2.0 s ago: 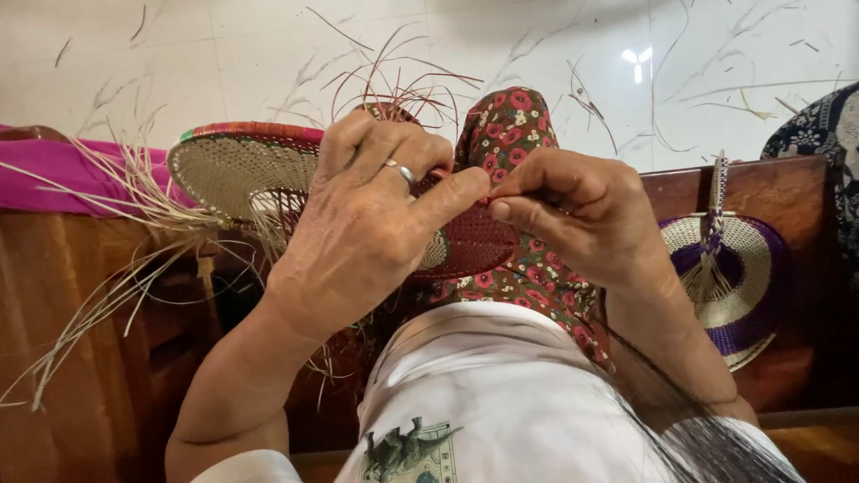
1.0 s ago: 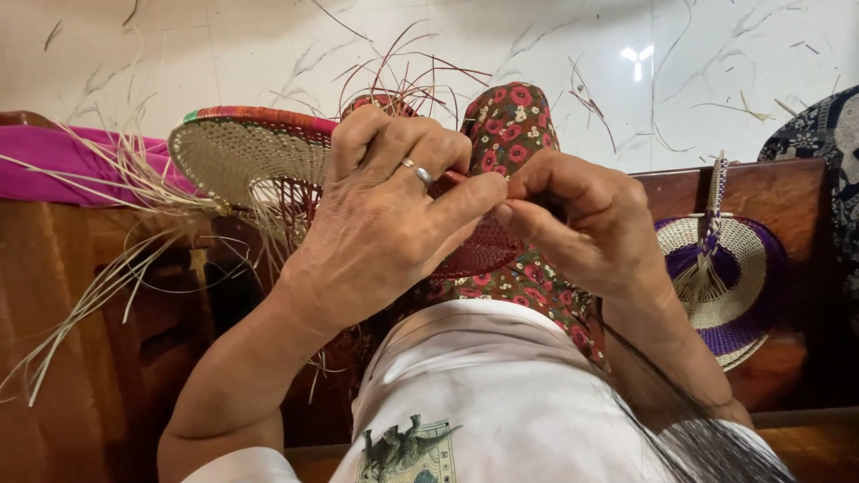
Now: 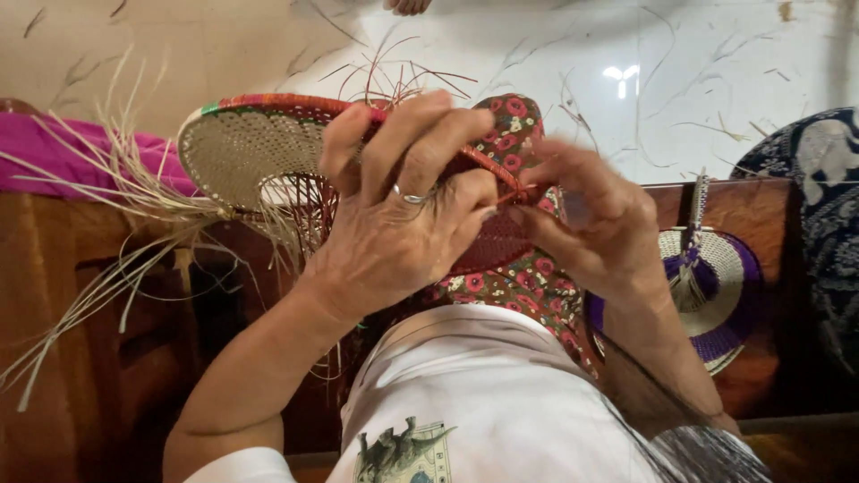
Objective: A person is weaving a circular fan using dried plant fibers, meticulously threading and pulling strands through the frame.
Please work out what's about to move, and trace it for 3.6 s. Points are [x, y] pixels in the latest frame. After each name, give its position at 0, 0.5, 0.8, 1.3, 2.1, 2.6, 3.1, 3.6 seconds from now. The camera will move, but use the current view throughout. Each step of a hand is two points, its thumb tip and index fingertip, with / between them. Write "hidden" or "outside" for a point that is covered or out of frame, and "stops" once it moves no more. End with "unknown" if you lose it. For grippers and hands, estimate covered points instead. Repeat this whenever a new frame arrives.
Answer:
red and cream woven fan: [352, 185] [356, 181] [358, 183] [368, 181] [380, 190] [379, 203] [382, 202] [387, 180]
left hand: [488, 176]/[483, 196] [493, 232]/[498, 232] [509, 221]/[485, 192] [480, 281]/[472, 287] [507, 151]/[504, 162] [495, 148]/[491, 157] [497, 142]/[495, 151] [454, 80]/[497, 76]
right hand: [513, 215]/[532, 148] [511, 209]/[521, 188] [504, 216]/[519, 184] [508, 206]/[521, 183] [529, 208]/[525, 219] [568, 182]/[557, 182] [594, 94]/[613, 96] [499, 346]/[460, 337]

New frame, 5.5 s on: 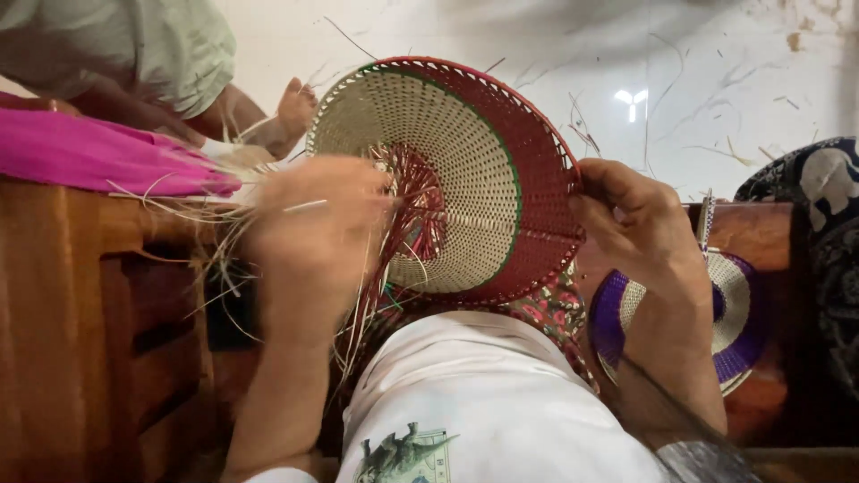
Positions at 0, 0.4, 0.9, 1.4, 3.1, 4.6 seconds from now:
red and cream woven fan: [443, 185] [445, 182] [461, 180] [462, 182] [424, 168] [440, 179]
left hand: [314, 215]/[332, 190] [426, 190]/[427, 186] [353, 199]/[356, 193] [208, 233]/[212, 238] [432, 243]/[439, 234] [440, 168]/[441, 138]
right hand: [578, 201]/[566, 179] [575, 204]/[566, 181] [583, 169]/[577, 161] [579, 167]/[572, 156] [544, 161]/[531, 139] [526, 132]/[510, 101]

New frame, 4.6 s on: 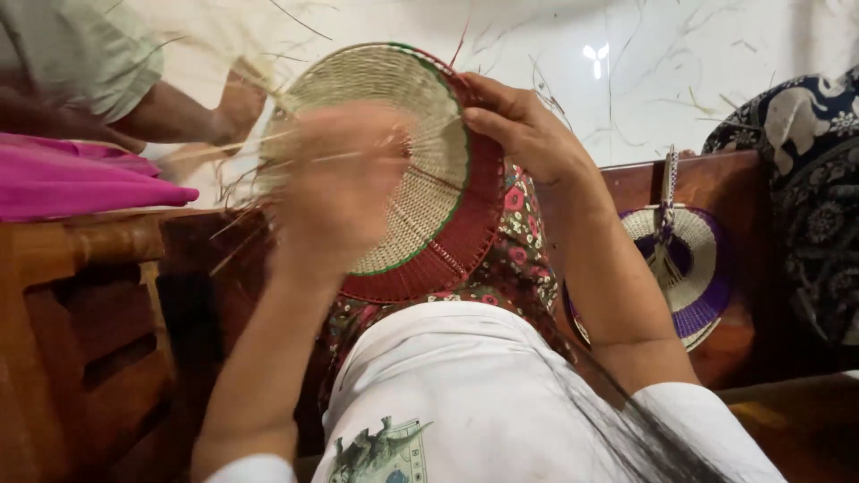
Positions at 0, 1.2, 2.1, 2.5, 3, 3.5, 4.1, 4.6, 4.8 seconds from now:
red and cream woven fan: [387, 174] [358, 178] [325, 191] [319, 193] [323, 193] [334, 190] stops
left hand: [378, 169]/[371, 138] [467, 174]/[480, 151] [455, 160]/[453, 155] [453, 159]/[452, 153] [457, 165]/[461, 146] [467, 180]/[474, 131] [454, 159]/[475, 136] [462, 155]/[485, 125] [457, 153]/[480, 130]
right hand: [471, 116]/[451, 83] [479, 179]/[473, 160] [466, 175]/[470, 178] [456, 177]/[469, 172] [457, 180]/[468, 165] [470, 185]/[461, 173] [478, 160]/[474, 156] [480, 145]/[476, 135] [484, 150]/[473, 149]

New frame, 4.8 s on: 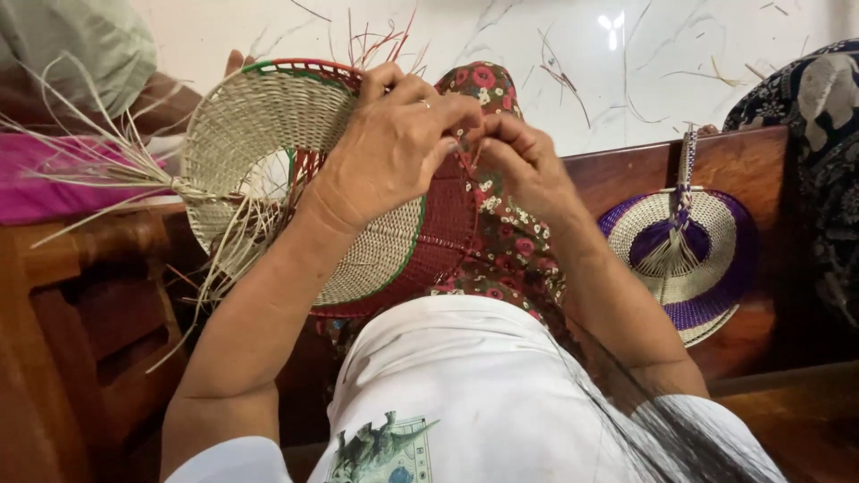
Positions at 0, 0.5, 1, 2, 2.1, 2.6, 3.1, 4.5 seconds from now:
red and cream woven fan: [327, 188] [329, 185] [337, 177] [385, 163] [383, 161] [373, 158] [369, 161] [416, 166]
left hand: [453, 146]/[475, 122] [450, 140]/[464, 129] [467, 161]/[457, 137] [5, 207]/outside outside [403, 176]/[380, 160] [380, 177]/[375, 167] [236, 271]/[239, 276]
right hand: [483, 141]/[471, 141] [471, 279]/[462, 279] [470, 203]/[460, 177] [501, 206]/[494, 157] [502, 208]/[496, 161] [498, 225]/[495, 163] [500, 228]/[494, 167] [524, 214]/[526, 195]

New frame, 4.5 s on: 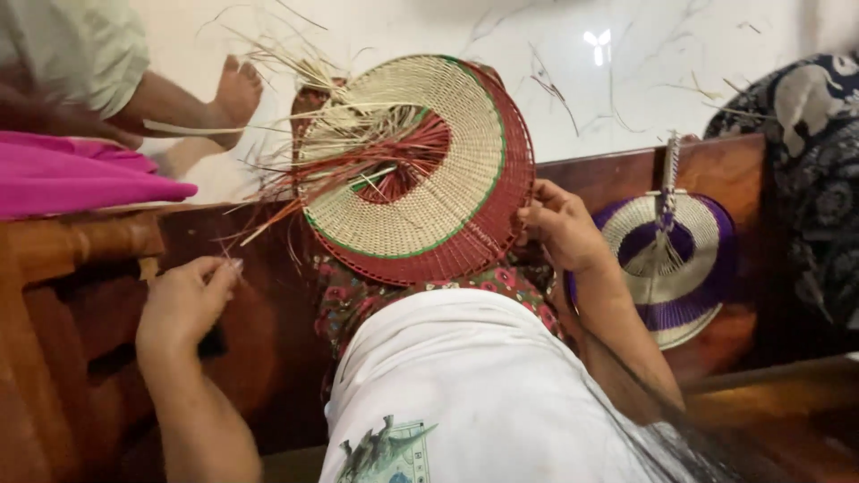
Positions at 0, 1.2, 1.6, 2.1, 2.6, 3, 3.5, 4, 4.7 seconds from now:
red and cream woven fan: [415, 169] [341, 42] [335, 127] [349, 154] [363, 155] [360, 159] stops
left hand: [234, 270]/[237, 276] [332, 284]/[317, 221] [320, 234]/[308, 216] [307, 261]/[295, 255] [305, 268]/[303, 238] [308, 266]/[308, 241] [304, 264]/[305, 233] [301, 256]/[296, 207] [320, 264]/[324, 240]
right hand: [519, 216]/[521, 198] [412, 278]/[404, 242] [395, 312]/[382, 305] [319, 173]/[315, 170] [345, 176]/[350, 166] [346, 169]/[356, 165] [325, 189]/[330, 182] [321, 185]/[330, 180] [349, 179]/[339, 174]

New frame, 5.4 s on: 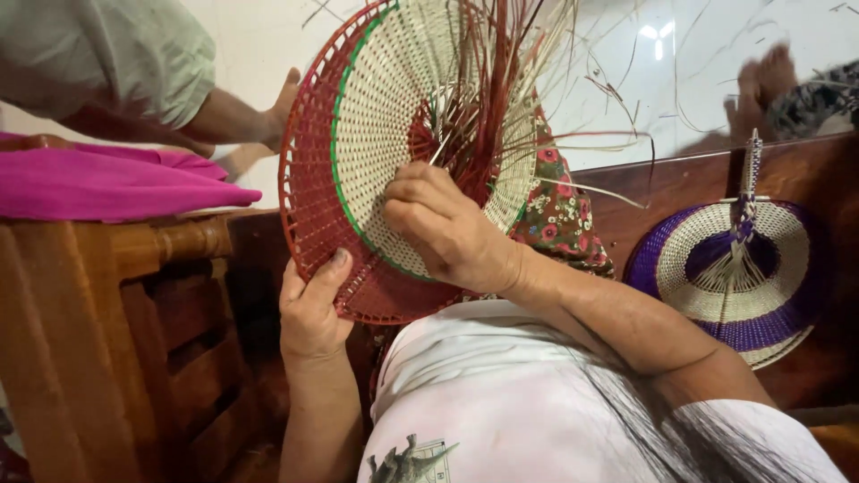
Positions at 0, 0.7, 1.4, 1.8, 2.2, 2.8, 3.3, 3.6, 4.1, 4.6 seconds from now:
red and cream woven fan: [409, 156] [400, 161] [399, 161] [392, 167] [394, 171] [401, 162] [399, 163] [410, 158] stops
left hand: [346, 255]/[337, 236] [329, 262]/[320, 234] [320, 252]/[311, 217] [309, 263]/[293, 223] [309, 266]/[292, 226] [306, 242]/[294, 201] [308, 243]/[300, 208] [288, 193]/[208, 172] [437, 128]/[429, 121] [425, 128]/[420, 142]
right hand: [391, 220]/[376, 219] outside [489, 173]/[464, 159] [506, 108]/[505, 94] [510, 109]/[537, 67] [462, 108]/[461, 93] [498, 108]/[516, 9] [502, 108]/[491, 77] [508, 112]/[497, 87] [505, 111]/[493, 89]

